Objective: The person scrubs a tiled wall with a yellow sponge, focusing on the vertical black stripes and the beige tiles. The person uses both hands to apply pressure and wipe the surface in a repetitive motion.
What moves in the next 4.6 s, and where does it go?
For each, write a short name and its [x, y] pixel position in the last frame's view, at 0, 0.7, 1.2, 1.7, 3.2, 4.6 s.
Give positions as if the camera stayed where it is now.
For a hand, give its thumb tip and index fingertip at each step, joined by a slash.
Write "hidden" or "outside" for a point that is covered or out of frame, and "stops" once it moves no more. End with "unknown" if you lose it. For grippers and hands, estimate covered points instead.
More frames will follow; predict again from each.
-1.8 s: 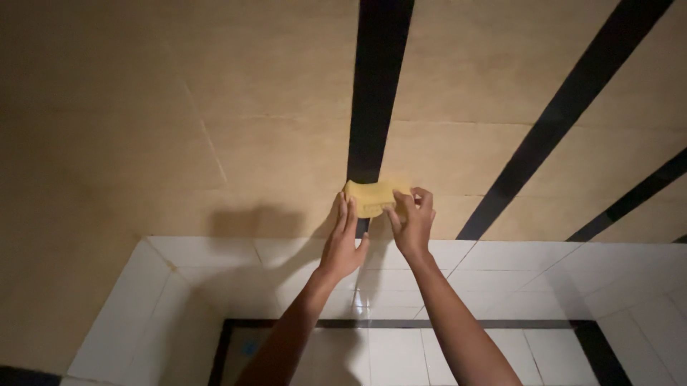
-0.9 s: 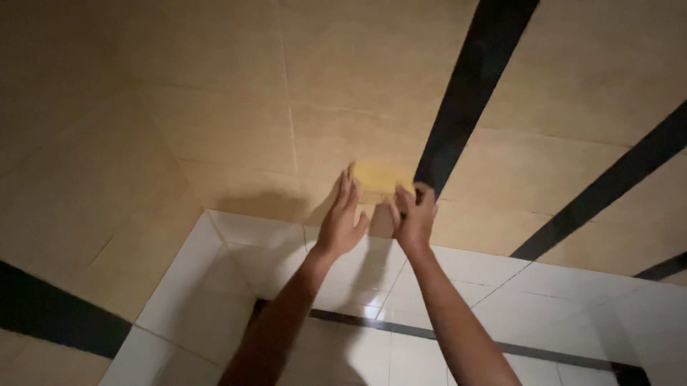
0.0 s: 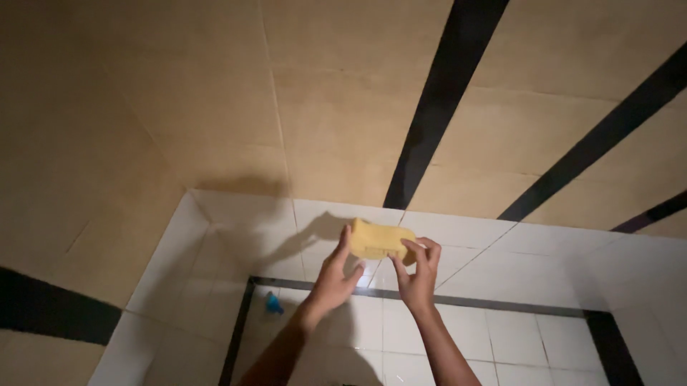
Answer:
yellow sponge: [382, 241] [410, 267] [419, 257] [439, 207] [438, 221] [474, 174]
left hand: [362, 264]/[344, 223] [390, 292]/[377, 251] [402, 287]/[393, 244] [428, 238]/[411, 196] [426, 252]/[418, 216] [465, 218]/[450, 172]
right hand: [392, 256]/[405, 241] [420, 284]/[441, 266] [428, 272]/[444, 254] [446, 217]/[463, 203] [447, 228]/[459, 215] [488, 182]/[509, 164]

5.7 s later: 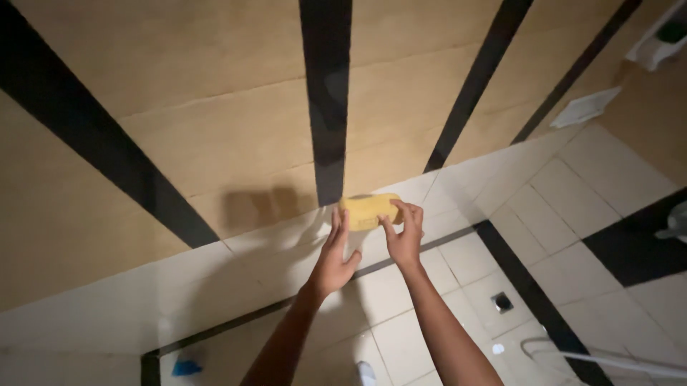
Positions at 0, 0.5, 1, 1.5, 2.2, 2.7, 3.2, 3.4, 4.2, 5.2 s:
yellow sponge: [371, 210] [399, 212] [376, 207] [340, 199] [405, 89] [396, 136] [431, 8] outside outside outside
left hand: [359, 252]/[345, 211] [390, 249]/[379, 206] [370, 242]/[346, 207] [344, 230]/[309, 206] [424, 142]/[384, 97] [399, 177]/[372, 139] [438, 64]/[399, 7] [435, 58]/outside [314, 22]/outside [268, 6]/outside
right hand: [381, 216]/[392, 202] [407, 221]/[421, 205] [377, 223]/[395, 195] [348, 209]/[356, 186] [415, 107]/[437, 73] [403, 148]/[412, 128] [438, 34]/outside [440, 30]/outside outside outside

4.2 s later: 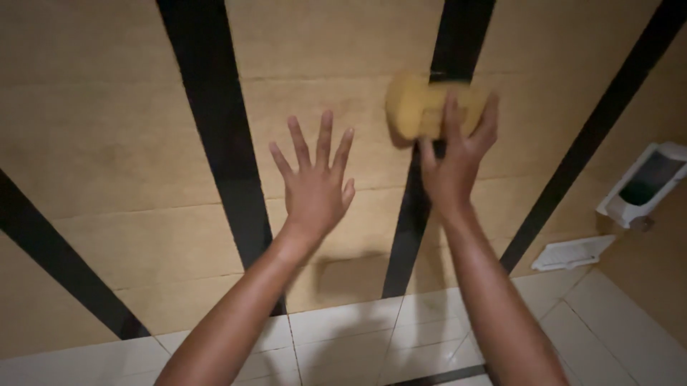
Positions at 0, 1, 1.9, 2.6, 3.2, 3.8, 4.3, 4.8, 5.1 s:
yellow sponge: [437, 108] [359, 130] [292, 135] [258, 142] [285, 234] [276, 288] [251, 309] [254, 271] [278, 216]
left hand: [353, 184]/[351, 128] [323, 168]/[314, 118] [268, 167]/[248, 122] [245, 174]/[211, 122] [272, 270]/[252, 232] [267, 327]/[245, 290] [239, 350]/[204, 310] [245, 310]/[215, 269] [262, 258]/[241, 213]
right hand: [422, 140]/[452, 91] [353, 159]/[364, 124] [307, 165]/[293, 134] [283, 172]/[264, 139] [301, 257]/[291, 236] [292, 309]/[301, 278] [266, 324]/[272, 298] [275, 288]/[280, 260] [293, 236]/[298, 208]

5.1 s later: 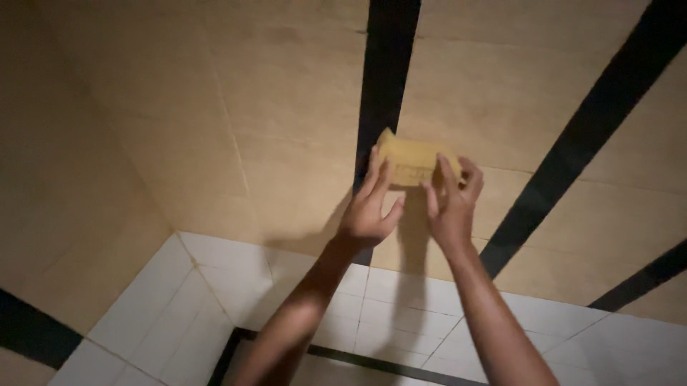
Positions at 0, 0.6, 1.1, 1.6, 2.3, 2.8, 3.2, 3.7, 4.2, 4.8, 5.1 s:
yellow sponge: [419, 161] [426, 137] [464, 47] [449, 158] [502, 87] [485, 160] [477, 173] [545, 81] [498, 172] [563, 65] [532, 155]
left hand: [400, 200]/[386, 153] [409, 180]/[399, 135] [451, 96]/[431, 41] [439, 202]/[425, 158] [483, 139]/[469, 79] [474, 204]/[463, 160] [466, 213]/[454, 173] [522, 130]/[513, 71] [482, 216]/[470, 176] [544, 119]/[531, 57] [517, 199]/[505, 154]
right hand: [427, 185]/[440, 156] [431, 160]/[446, 128] [472, 77]/[489, 37] [463, 178]/[471, 150] [505, 118]/[530, 80] [492, 189]/[510, 158] [487, 197]/[500, 168] [547, 111]/[579, 73] [511, 194]/[522, 164] [566, 94]/[592, 53] [538, 178]/[551, 148]

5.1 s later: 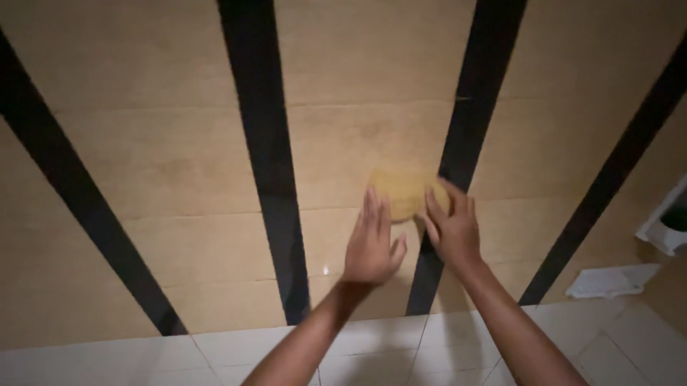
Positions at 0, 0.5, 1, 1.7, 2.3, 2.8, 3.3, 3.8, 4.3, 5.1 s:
yellow sponge: [409, 195] [456, 146] [493, 149] [452, 252] [458, 295] [473, 331] [481, 340] [500, 309] [488, 295] [507, 228]
left hand: [402, 238]/[381, 197] [444, 200]/[427, 148] [474, 199]/[468, 145] [437, 294]/[434, 258] [441, 321]/[425, 280] [457, 369]/[442, 314] [467, 376]/[465, 330] [498, 349]/[494, 306] [498, 334]/[480, 294] [503, 263]/[499, 226]
right hand: [421, 215]/[425, 188] [475, 160]/[479, 129] [504, 174]/[515, 146] [461, 266]/[464, 252] [464, 311]/[475, 290] [472, 350]/[491, 328] [477, 361]/[495, 340] [502, 329]/[512, 305] [488, 306]/[497, 286] [507, 242]/[515, 221]

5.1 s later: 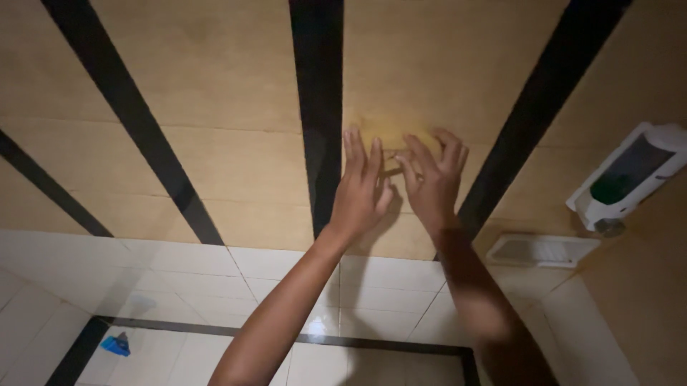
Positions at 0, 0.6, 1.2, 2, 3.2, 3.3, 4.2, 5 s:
yellow sponge: [397, 144] [407, 230] [481, 132] [432, 243] [348, 250] [344, 254] [319, 253] [351, 256]
left hand: [390, 180]/[376, 136] [386, 266]/[391, 232] [460, 177]/[468, 128] [424, 269]/[424, 240] [340, 276]/[315, 237] [337, 281]/[311, 241] [309, 284]/[287, 245] [339, 285]/[321, 241]
right hand: [400, 159]/[407, 137] [407, 245]/[411, 229] [485, 144]/[502, 125] [436, 251]/[439, 244] [359, 262]/[361, 247] [355, 265]/[356, 249] [338, 264]/[340, 256] [362, 266]/[372, 250]

